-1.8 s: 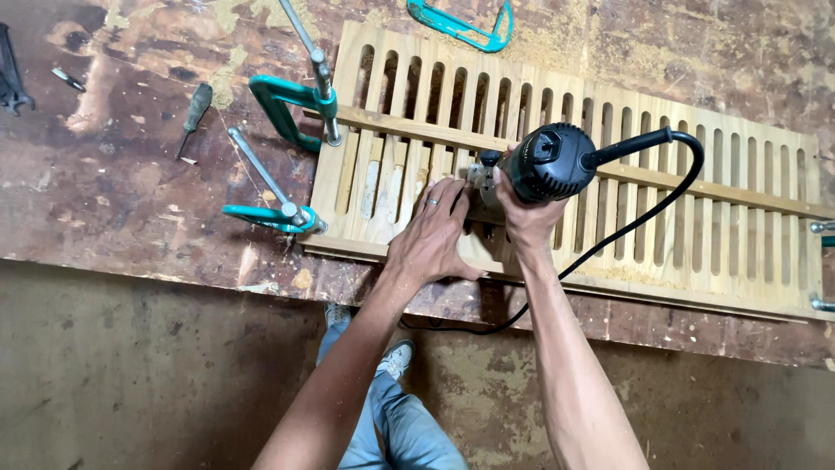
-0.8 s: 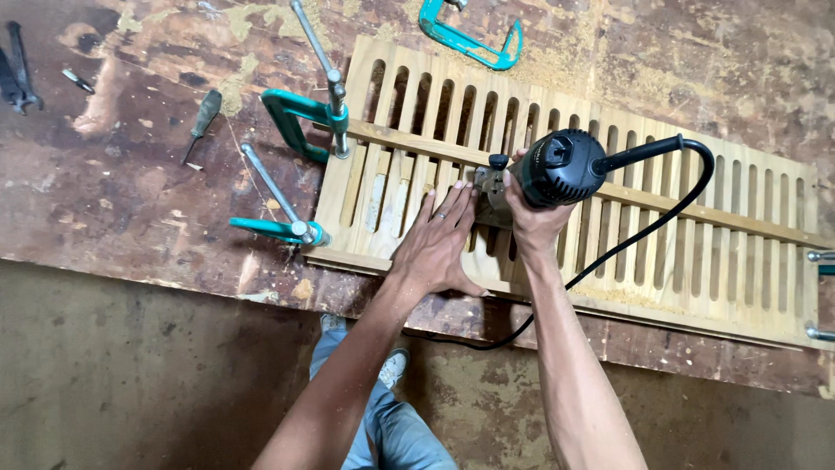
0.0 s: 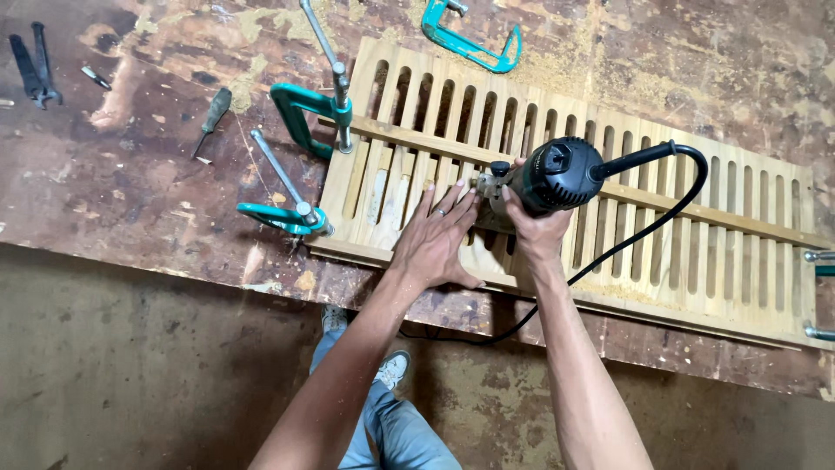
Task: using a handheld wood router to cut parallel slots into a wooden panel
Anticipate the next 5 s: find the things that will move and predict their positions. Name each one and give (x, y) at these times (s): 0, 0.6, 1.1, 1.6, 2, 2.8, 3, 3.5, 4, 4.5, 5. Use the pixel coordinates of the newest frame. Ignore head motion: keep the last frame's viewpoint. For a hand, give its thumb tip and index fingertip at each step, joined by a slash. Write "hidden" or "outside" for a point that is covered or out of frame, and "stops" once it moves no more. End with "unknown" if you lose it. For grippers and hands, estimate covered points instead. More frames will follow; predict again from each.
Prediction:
black and teal corded wood router: (547, 180) (541, 208) (543, 220) (540, 233) (537, 228) (545, 173) (544, 169) (548, 168) (546, 189) (542, 222) (537, 229)
right hand: (493, 190)/(525, 164) (490, 210)/(525, 184) (495, 223)/(527, 197) (492, 239)/(525, 212) (482, 227)/(515, 206) (480, 184)/(539, 159) (483, 177)/(533, 151) (496, 174)/(533, 146) (493, 192)/(525, 167) (493, 226)/(520, 204) (493, 230)/(517, 212)

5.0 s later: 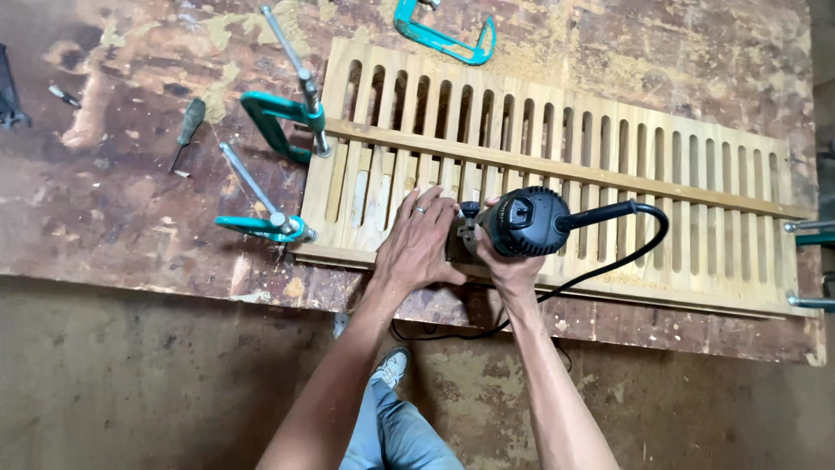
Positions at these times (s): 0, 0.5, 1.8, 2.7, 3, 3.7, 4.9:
black and teal corded wood router: (515, 223) (519, 203) (531, 177) (525, 213) (529, 191) (526, 143) (552, 178)
left hand: (467, 285)/(456, 213) (482, 275)/(458, 213) (462, 212)/(464, 202) (460, 258)/(460, 237) (470, 255)/(467, 227) (478, 222)/(470, 206) (494, 250)/(488, 222)
right hand: (472, 227)/(494, 207) (468, 208)/(497, 186) (484, 182)/(504, 159) (477, 212)/(498, 196) (483, 194)/(500, 183) (495, 129)/(513, 129) (516, 173)/(526, 168)

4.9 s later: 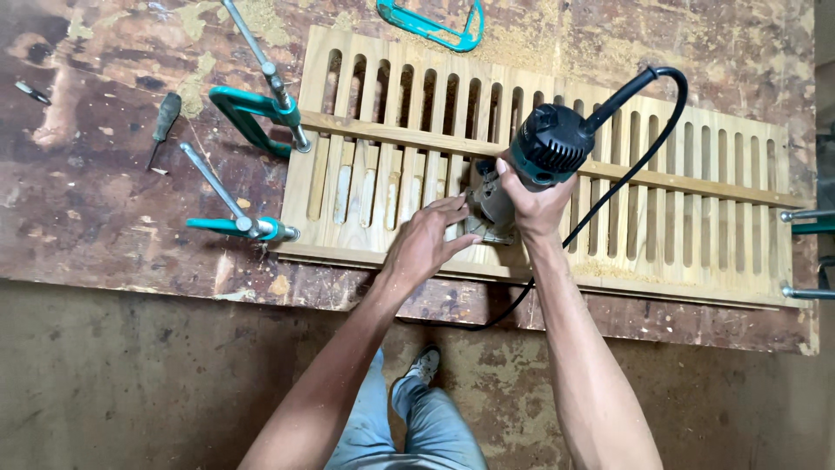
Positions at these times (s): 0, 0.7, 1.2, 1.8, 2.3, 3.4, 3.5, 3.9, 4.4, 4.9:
black and teal corded wood router: (531, 164) (528, 191) (527, 189) (527, 178) (529, 160) (531, 166) (529, 168) (528, 191) (527, 211) (526, 196)
left hand: (474, 240)/(468, 210) (460, 244)/(459, 218) (455, 238)/(457, 215) (458, 226)/(459, 203) (460, 211)/(463, 189) (479, 276)/(462, 199) (478, 276)/(462, 203) (476, 281)/(462, 217) (474, 278)/(461, 226) (465, 278)/(471, 259)
right hand: (493, 160)/(504, 155) (483, 190)/(498, 179) (480, 186)/(497, 173) (482, 175)/(502, 158) (484, 159)/(505, 142) (481, 180)/(513, 146) (481, 185)/(516, 152) (475, 208)/(513, 173) (474, 222)/(512, 191) (477, 208)/(513, 177)

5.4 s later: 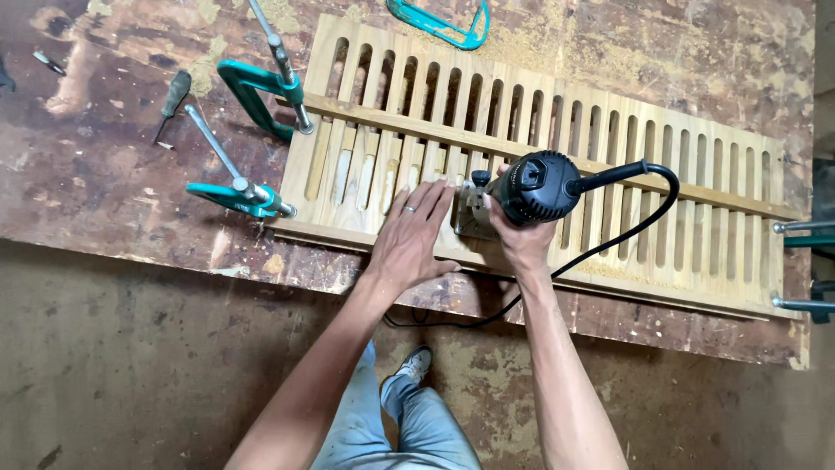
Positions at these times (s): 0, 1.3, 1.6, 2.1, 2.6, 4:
black and teal corded wood router: (524, 193) (522, 213) (517, 212) (522, 189) (524, 160) (533, 165)
left hand: (457, 269)/(451, 189) (460, 273)/(462, 195) (460, 273)/(459, 195) (464, 271)/(460, 193) (474, 261)/(460, 186) (481, 270)/(467, 193)
right hand: (476, 197)/(513, 170) (472, 221)/(504, 192) (470, 217)/(505, 190) (473, 196)/(519, 165) (471, 171)/(514, 138) (484, 174)/(508, 149)

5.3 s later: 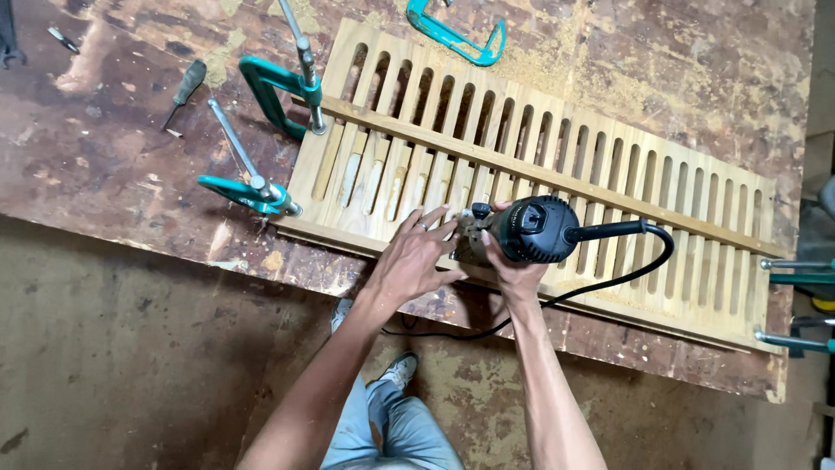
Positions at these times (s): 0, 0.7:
black and teal corded wood router: (523, 231) (532, 198)
left hand: (465, 277)/(459, 246) (463, 236)/(471, 201)
right hand: (480, 232)/(505, 212) (486, 197)/(509, 179)

